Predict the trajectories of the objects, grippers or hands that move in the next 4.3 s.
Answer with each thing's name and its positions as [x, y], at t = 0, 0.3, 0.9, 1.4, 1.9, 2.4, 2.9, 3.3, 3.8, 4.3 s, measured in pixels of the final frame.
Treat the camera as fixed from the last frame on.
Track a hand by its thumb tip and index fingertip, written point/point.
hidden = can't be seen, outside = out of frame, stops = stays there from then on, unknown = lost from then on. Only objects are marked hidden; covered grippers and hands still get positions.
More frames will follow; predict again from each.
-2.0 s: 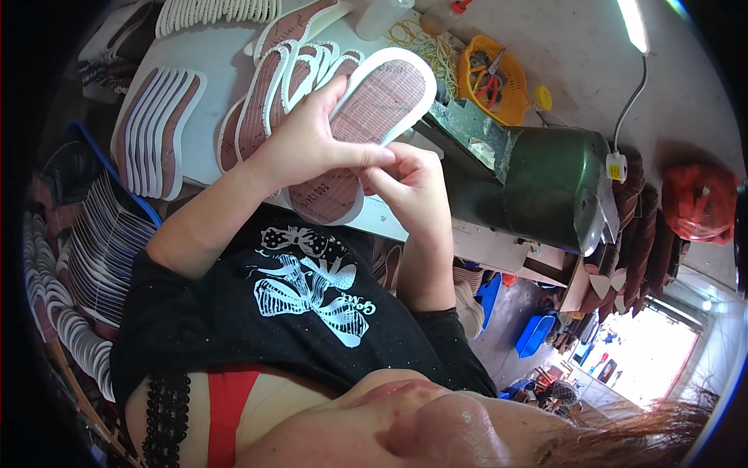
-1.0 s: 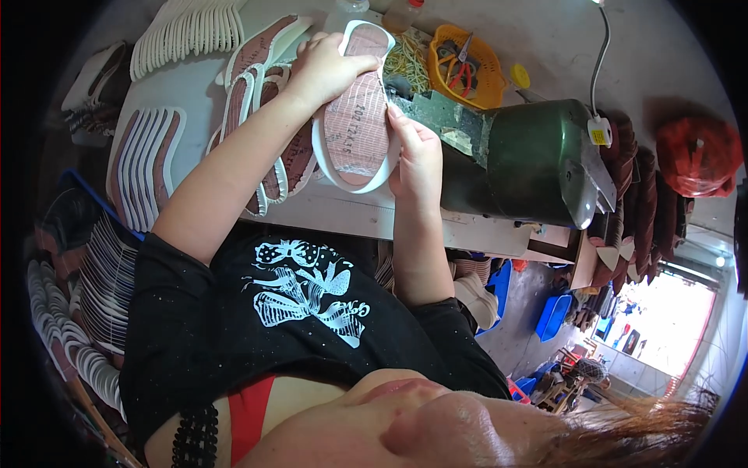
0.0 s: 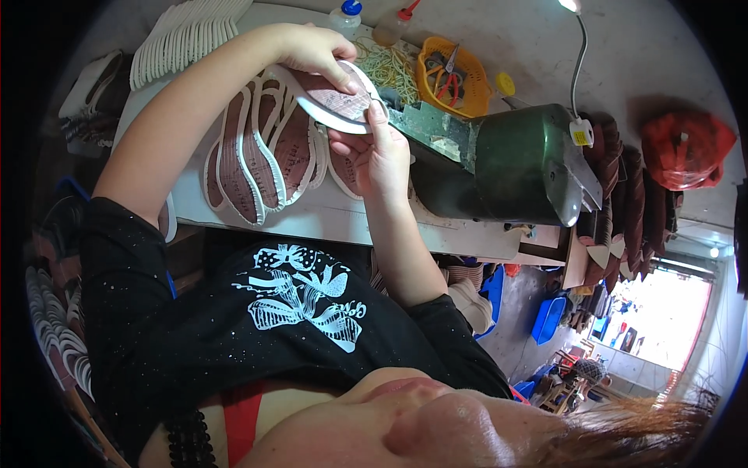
brown insole with white trim: [321, 89] [298, 107] [315, 151] [352, 144] [356, 119] [360, 86] [328, 81] [287, 117] [367, 156] [359, 113]
left hand: [349, 92]/[337, 74] [347, 100]/[319, 94] [361, 106]/[324, 118] [358, 118]/[328, 130] [359, 81]/[322, 96] [365, 75]/[358, 52] [354, 93]/[335, 83] [349, 100]/[323, 104] [364, 108]/[324, 133] [353, 52]/[313, 76]
right hand: [379, 106]/[352, 111] [385, 103]/[355, 102] [372, 119]/[357, 121] [363, 132]/[351, 137] [356, 170]/[341, 171] [365, 108]/[347, 112] [377, 102]/[351, 105] [375, 103]/[349, 104] [370, 159]/[357, 163] [363, 120]/[343, 119]

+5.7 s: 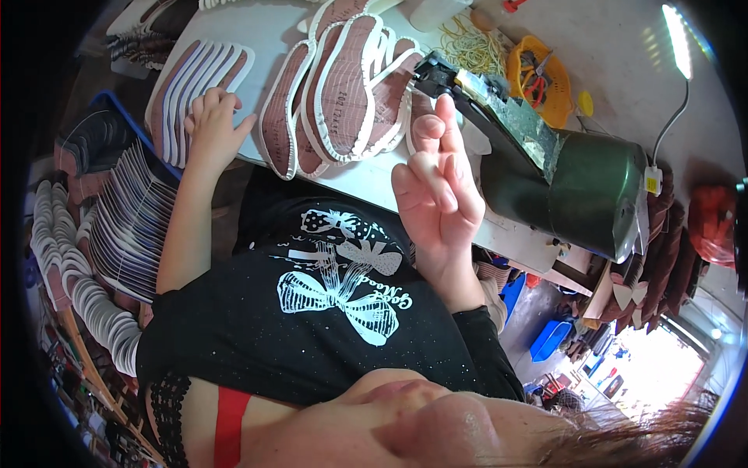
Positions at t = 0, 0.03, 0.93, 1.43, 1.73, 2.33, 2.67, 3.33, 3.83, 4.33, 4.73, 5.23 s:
brown insole with white trim: [161, 99] [161, 99] [164, 101] [368, 80] [387, 116] [422, 159] [413, 135] [431, 102] [446, 102] [458, 91] [458, 81] [438, 51]
left hand: [248, 119]/[235, 110] [249, 120]/[235, 110] [216, 125]/[213, 119] [370, 124]/[351, 99] [357, 66]/[328, 39] [424, 140]/[429, 126] [402, 156]/[397, 118] [435, 126]/[423, 100] [449, 49]/[433, 52] [462, 39]/[450, 42] [463, 60]/[467, 31] [449, 57]/[426, 43]
right hand: [455, 168]/[443, 96] [457, 169]/[443, 98] [469, 153]/[478, 131] [341, 177]/[364, 115] [411, 173]/[414, 149] [412, 170]/[393, 142] [390, 171]/[384, 173] [403, 159]/[397, 154] [445, 126]/[427, 120] [443, 138]/[426, 129] [451, 109]/[435, 97] [477, 90]/[450, 75]

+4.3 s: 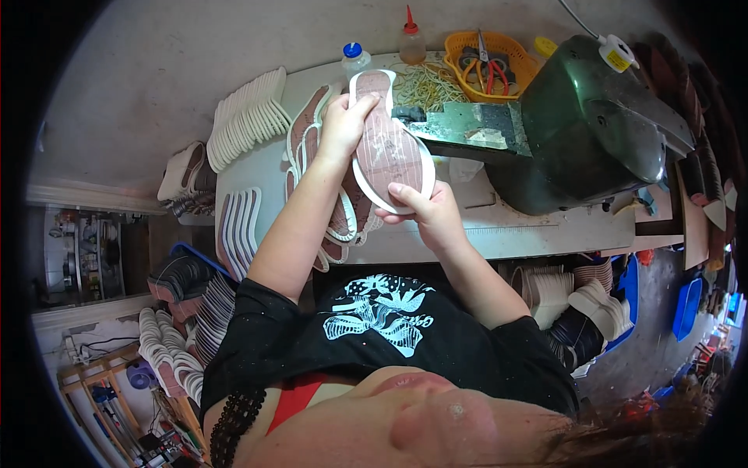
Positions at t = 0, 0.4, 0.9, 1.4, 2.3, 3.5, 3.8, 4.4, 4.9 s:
brown insole with white trim: [383, 143] [373, 137] [342, 129] [334, 158] [379, 157] [331, 152] [361, 190] [380, 145] [306, 170]
left hand: [375, 96]/[377, 102] [381, 113]/[375, 86] [371, 120]/[356, 119] [368, 123]/[352, 135] [379, 130]/[361, 147] [368, 128]/[358, 137] [377, 140]/[368, 159] [365, 92]/[347, 119] [257, 235]/[220, 227]
right hand: [394, 187]/[385, 186] [385, 160]/[374, 159] [390, 132]/[372, 136] [389, 131]/[376, 140] [389, 187]/[384, 191] [391, 128]/[373, 145] [395, 129]/[378, 148] [395, 150]/[381, 158] [310, 214]/[309, 187]

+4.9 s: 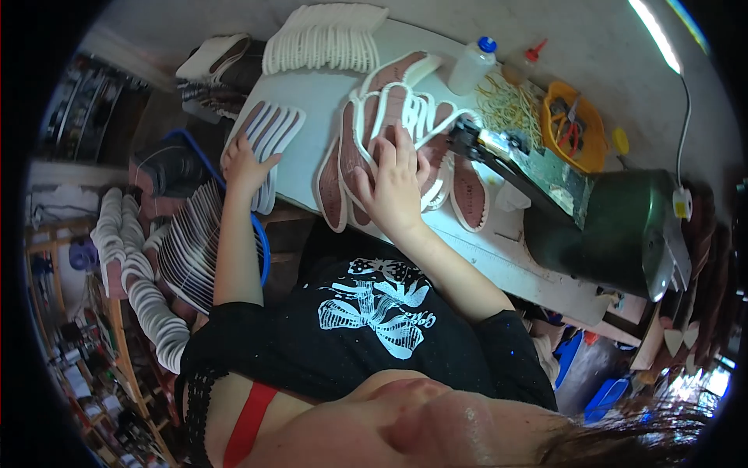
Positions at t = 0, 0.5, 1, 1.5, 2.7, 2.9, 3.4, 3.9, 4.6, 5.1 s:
brown insole with white trim: [392, 126] [356, 136] stops
brown insole with white trim: [245, 131] [248, 140] [246, 114] [417, 182] [458, 157] [461, 148] [483, 154] [477, 136] [453, 122] [427, 157]
left hand: [277, 157]/[240, 131] [265, 137]/[238, 136] [263, 134]/[228, 115] [425, 166]/[430, 142] [476, 144]/[464, 126] [478, 119]/[468, 102] [496, 112]/[475, 94] [488, 87]/[460, 59] [485, 128]/[461, 110] [487, 136]/[445, 126]
right hand: [366, 170]/[378, 143] [317, 209]/[318, 176] [372, 225]/[373, 197] [430, 224]/[424, 204] [461, 183]/[456, 184] [474, 189]/[467, 187] [502, 182]/[490, 173] [482, 174]/[467, 168] [501, 146]/[477, 142] [504, 148]/[487, 143]

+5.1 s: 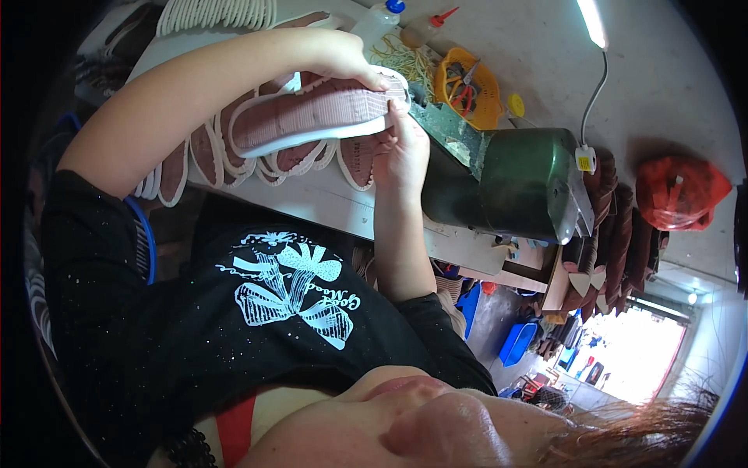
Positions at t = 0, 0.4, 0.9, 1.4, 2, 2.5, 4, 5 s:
brown insole with white trim: [318, 112] [361, 144] [373, 117] [379, 92] [378, 79] [368, 71] [389, 122] [349, 166]
white plastic bottle with blue cap: [375, 25] [375, 25] [375, 25] [375, 25] [375, 25] [375, 25] hidden [406, 52]
left hand: [384, 91]/[338, 82] [391, 88]/[347, 112] [393, 87]/[360, 90] [390, 57]/[354, 27] [384, 86]/[374, 75] [383, 77]/[370, 75] [384, 80]/[347, 89] [391, 74]/[388, 47]
right hand: [402, 102]/[383, 98] [392, 124]/[377, 124] [353, 171]/[348, 160] [390, 111]/[377, 107] [402, 112]/[377, 108] [401, 102]/[375, 100] [404, 143]/[381, 135] [318, 212]/[326, 204]

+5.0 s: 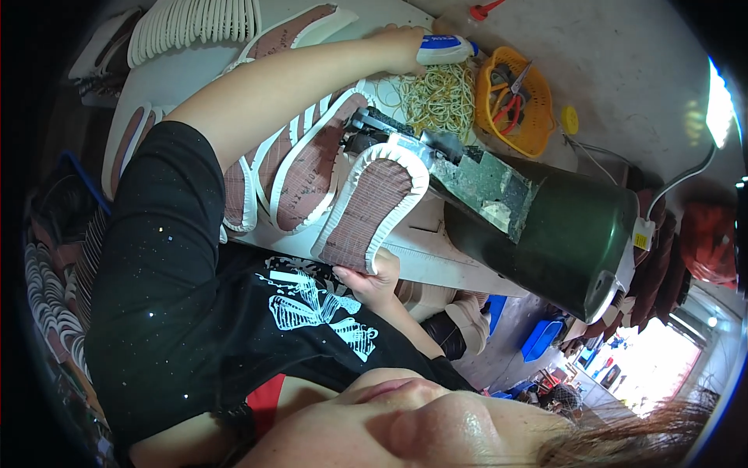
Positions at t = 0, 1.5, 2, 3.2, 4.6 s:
brown insole with white trim: [366, 213] [354, 196] [345, 264] [311, 129] [272, 115]
brown insole with white trim: [120, 146] [120, 146] [120, 146] [134, 153] [328, 193]
white plastic bottle with blue cap: [439, 49] [405, 3] hidden hidden [384, 11]
left hand: [421, 76]/[416, 40] [419, 23]/[410, 11] [306, 335]/[354, 302] [116, 155]/[99, 137] [235, 207]/[188, 173]
right hand: [331, 270]/[339, 259] [323, 264]/[330, 256] [305, 290]/[300, 273] [286, 209]/[299, 176] [297, 283]/[304, 277]

